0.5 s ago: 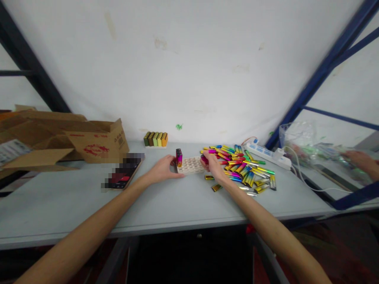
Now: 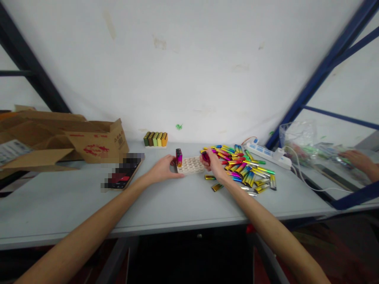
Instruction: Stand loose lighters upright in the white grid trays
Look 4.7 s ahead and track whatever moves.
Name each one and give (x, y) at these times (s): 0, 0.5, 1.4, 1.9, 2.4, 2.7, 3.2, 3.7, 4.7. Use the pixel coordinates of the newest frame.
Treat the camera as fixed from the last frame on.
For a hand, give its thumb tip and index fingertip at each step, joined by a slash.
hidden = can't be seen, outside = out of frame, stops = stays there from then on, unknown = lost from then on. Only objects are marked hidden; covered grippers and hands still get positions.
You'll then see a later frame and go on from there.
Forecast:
magenta and gold lighter: (205, 158) (187, 159) (179, 162) stops
magenta and gold lighter: hidden hidden hidden hidden (229, 172) (230, 170) (211, 170) (213, 163) (204, 154)
right hand: (206, 148)/(202, 162) (187, 157)/(187, 156) (179, 164)/(181, 162) (201, 166)/(200, 166) (237, 175)/(234, 173) (232, 173)/(232, 171) (207, 156)/(210, 158) (210, 165)/(213, 163) (200, 154)/(201, 153)

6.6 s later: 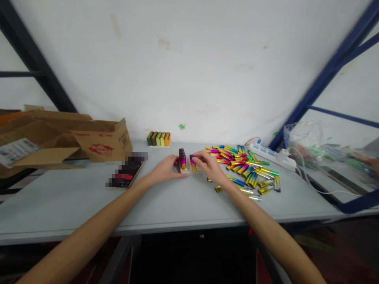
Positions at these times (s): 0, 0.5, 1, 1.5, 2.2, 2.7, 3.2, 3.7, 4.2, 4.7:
magenta and gold lighter: (193, 163) (186, 165) (184, 165) (182, 167) stops
red and gold lighter: hidden hidden (224, 161) (225, 160) (217, 149) (214, 152) (212, 156) (210, 157) (192, 156) (188, 156)
right hand: (193, 158)/(192, 159) (190, 162)/(187, 161) (186, 166)/(187, 165) (223, 163)/(223, 161) (213, 151)/(213, 151) (210, 150)/(211, 153) (210, 147)/(212, 161) (209, 147)/(208, 161) (191, 152)/(192, 151) (188, 154)/(188, 150)

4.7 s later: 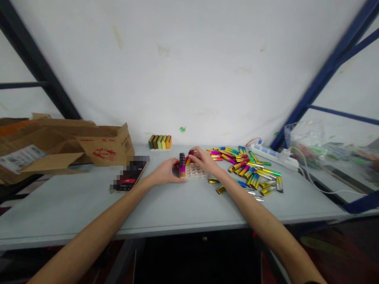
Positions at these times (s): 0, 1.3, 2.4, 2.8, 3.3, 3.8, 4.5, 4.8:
red and gold lighter: hidden (216, 157) (207, 150) (207, 152) (209, 154) (201, 154) (190, 160) (190, 161)
right hand: (189, 157)/(189, 153) (217, 159)/(217, 158) (204, 147)/(206, 150) (207, 144)/(206, 157) (207, 145)/(210, 157) (200, 149)/(197, 151) (186, 160)/(190, 158) (187, 160)/(190, 160)

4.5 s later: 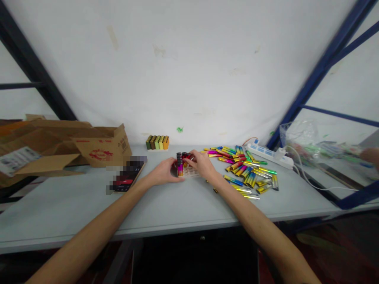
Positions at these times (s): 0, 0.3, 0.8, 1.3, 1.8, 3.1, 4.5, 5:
red and gold lighter: hidden hidden hidden (217, 151) (211, 148) (206, 154) (190, 162) (187, 163)
right hand: (184, 160)/(187, 158) (185, 160)/(188, 160) (182, 164)/(186, 162) (216, 154)/(216, 153) (209, 150)/(209, 149) (205, 146)/(206, 157) (189, 159)/(189, 157) (187, 162)/(185, 158)

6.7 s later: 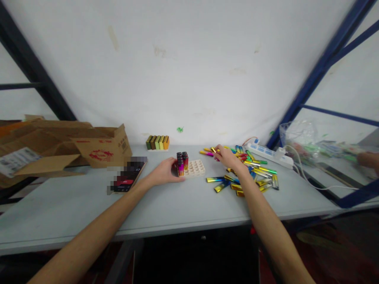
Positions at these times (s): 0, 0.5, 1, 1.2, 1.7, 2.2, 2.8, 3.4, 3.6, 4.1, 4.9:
magenta and gold lighter: (215, 151) (209, 151) (210, 149) (212, 150) (211, 152) (209, 153) (197, 157) (189, 164) (187, 165) stops
right hand: (214, 154)/(214, 153) (204, 150)/(207, 154) (204, 147)/(208, 155) (204, 147)/(212, 156) (205, 150)/(211, 157) (202, 152)/(210, 159) (196, 156)/(195, 156) (188, 163)/(188, 162) (187, 165)/(187, 164) (184, 169)/(188, 167) (214, 153)/(210, 153)

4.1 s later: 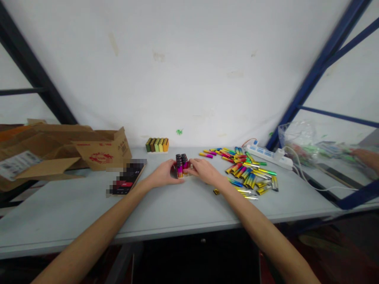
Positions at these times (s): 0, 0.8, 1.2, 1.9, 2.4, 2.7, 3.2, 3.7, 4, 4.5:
magenta and gold lighter: (206, 155) (207, 155) (203, 152) (211, 154) (209, 151) (209, 152) (211, 152) (210, 152) (208, 154) (192, 167)
right hand: (184, 171)/(188, 169) (214, 155)/(209, 155) (207, 148)/(206, 151) (210, 145)/(210, 144) (207, 145)/(206, 149) (206, 146)/(207, 156) (210, 147)/(212, 155) (208, 145)/(210, 155) (207, 144)/(203, 155) (190, 164)/(191, 163)

